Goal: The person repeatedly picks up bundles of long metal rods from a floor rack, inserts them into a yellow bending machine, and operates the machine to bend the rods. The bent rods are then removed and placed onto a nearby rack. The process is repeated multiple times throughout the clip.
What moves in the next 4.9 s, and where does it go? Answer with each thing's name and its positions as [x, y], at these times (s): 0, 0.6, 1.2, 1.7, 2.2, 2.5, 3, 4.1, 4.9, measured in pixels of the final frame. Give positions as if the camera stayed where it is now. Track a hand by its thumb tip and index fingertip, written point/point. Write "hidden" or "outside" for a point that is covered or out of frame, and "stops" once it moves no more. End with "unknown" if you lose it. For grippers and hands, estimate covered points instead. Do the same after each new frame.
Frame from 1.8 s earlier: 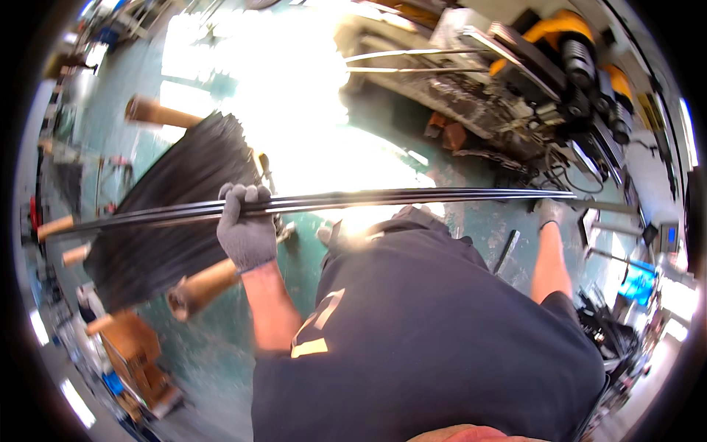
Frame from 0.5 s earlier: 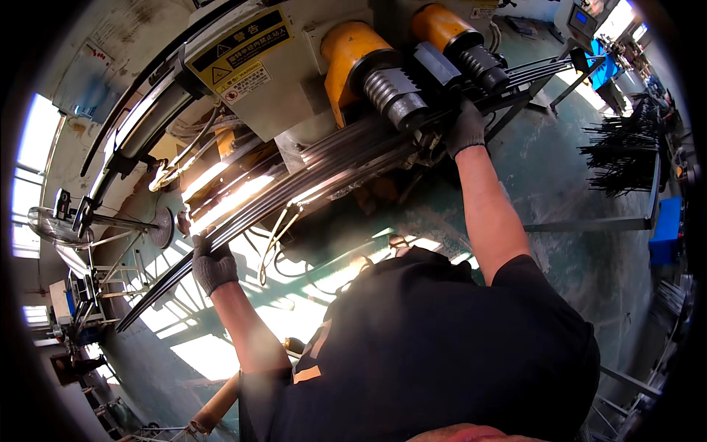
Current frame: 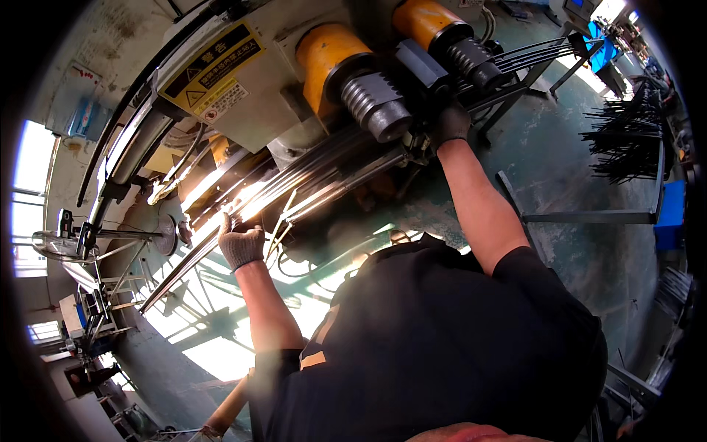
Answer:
bundle of long black metal rods: [337, 151] [318, 162] [311, 164] [251, 210] [216, 234] [211, 239] [249, 207] [251, 199] [251, 199]
left hand: [234, 213]/[233, 200] [226, 215]/[227, 203] [229, 208]/[236, 195] [190, 258]/[192, 241] [151, 296]/[153, 291] [150, 293]/[148, 288] [149, 299]/[152, 290] [259, 293]/[261, 290] [377, 321]/[374, 323]
right hand: [447, 90]/[437, 90] [466, 130]/[455, 120] [480, 174]/[472, 177] [465, 176]/[459, 178] [453, 226]/[459, 227] [466, 204]/[461, 211] [470, 213]/[470, 218] [458, 210]/[463, 209] [455, 213]/[460, 219]

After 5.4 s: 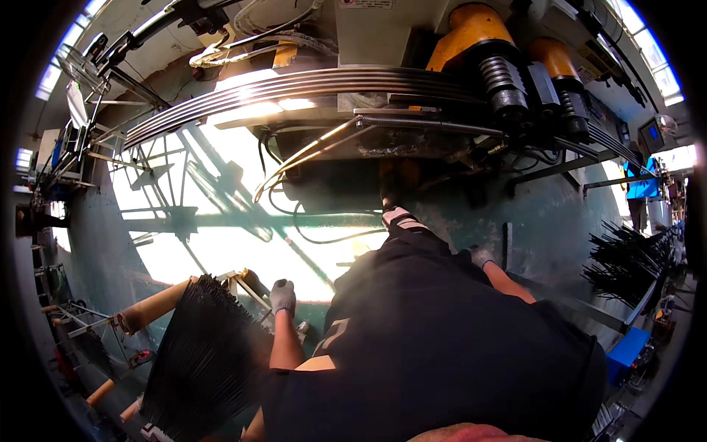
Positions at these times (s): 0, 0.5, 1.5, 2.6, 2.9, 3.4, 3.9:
bundle of long black metal rods: [403, 82] [403, 82] [538, 110] [498, 105] [500, 105] [503, 111] [508, 115]
left hand: [289, 283]/[286, 281] [288, 213]/[291, 209] unknown
right hand: [463, 254]/[465, 252] [448, 231]/[452, 229] [543, 115]/[541, 108] [536, 99]/[530, 94] [533, 100]/[530, 93] [519, 100]/[512, 101] [518, 105]/[507, 105]

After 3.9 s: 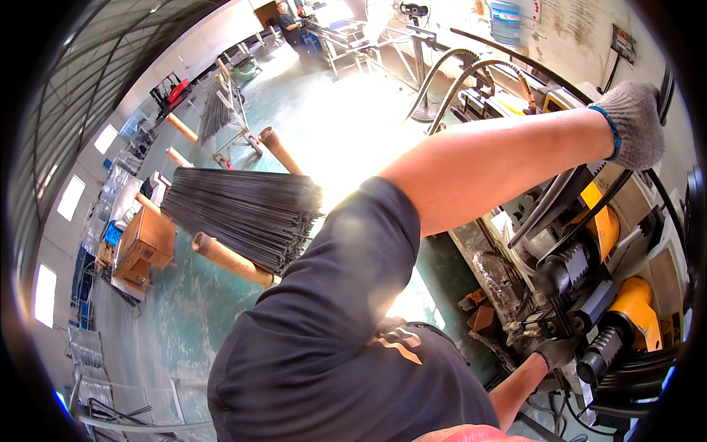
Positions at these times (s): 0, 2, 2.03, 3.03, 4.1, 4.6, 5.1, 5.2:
bundle of long black metal rods: [563, 320] [250, 386] [230, 386] hidden hidden hidden hidden hidden
bundle of long black metal rods: hidden hidden hidden hidden [230, 234] [250, 254] [292, 270] [298, 263]
left hand: [637, 136]/[633, 135] [162, 435]/[162, 434] [159, 439]/[160, 437] [233, 404]/[236, 404] [227, 272]/[230, 273] [252, 246]/[257, 247] [242, 220]/[244, 218] [241, 201]/[243, 198]
right hand: [580, 326]/[574, 321] [252, 274]/[257, 272] [231, 277]/[237, 274] [267, 277]/[268, 251] [265, 247]/[272, 250] [332, 309]/[342, 306] [426, 349]/[430, 355] [458, 366]/[465, 370]

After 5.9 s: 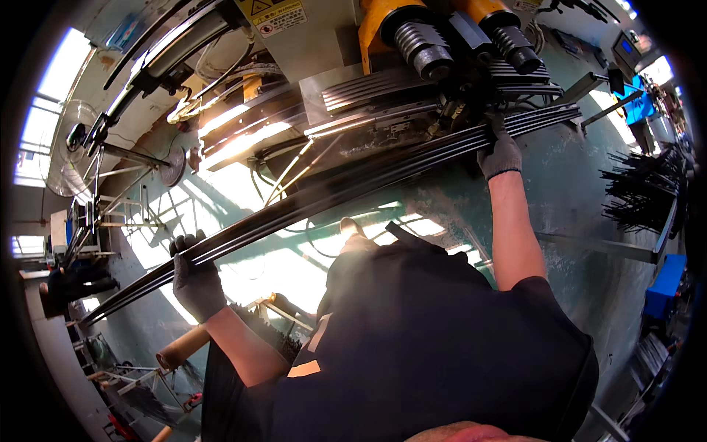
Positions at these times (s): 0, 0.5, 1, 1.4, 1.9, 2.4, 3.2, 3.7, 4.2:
bundle of long black metal rods: [348, 186] [352, 106] [366, 95] [365, 97] [358, 104] [347, 105] [266, 138] [276, 136] [298, 127]
left hand: [177, 257]/[176, 240] [228, 153]/[232, 149] [260, 119]/[268, 109] [233, 131]/[240, 124] [226, 130]/[230, 121] [253, 123]/[262, 116] [140, 203]/[149, 198] [168, 199]/[164, 192] [147, 197]/[151, 192]
right hand: [497, 117]/[494, 119] [498, 68]/[488, 66] [487, 68]/[479, 69] [475, 70]/[471, 73] [497, 116]/[490, 108] [446, 142]/[453, 139] [427, 202]/[424, 212] [417, 200]/[414, 209] [427, 210]/[425, 219]

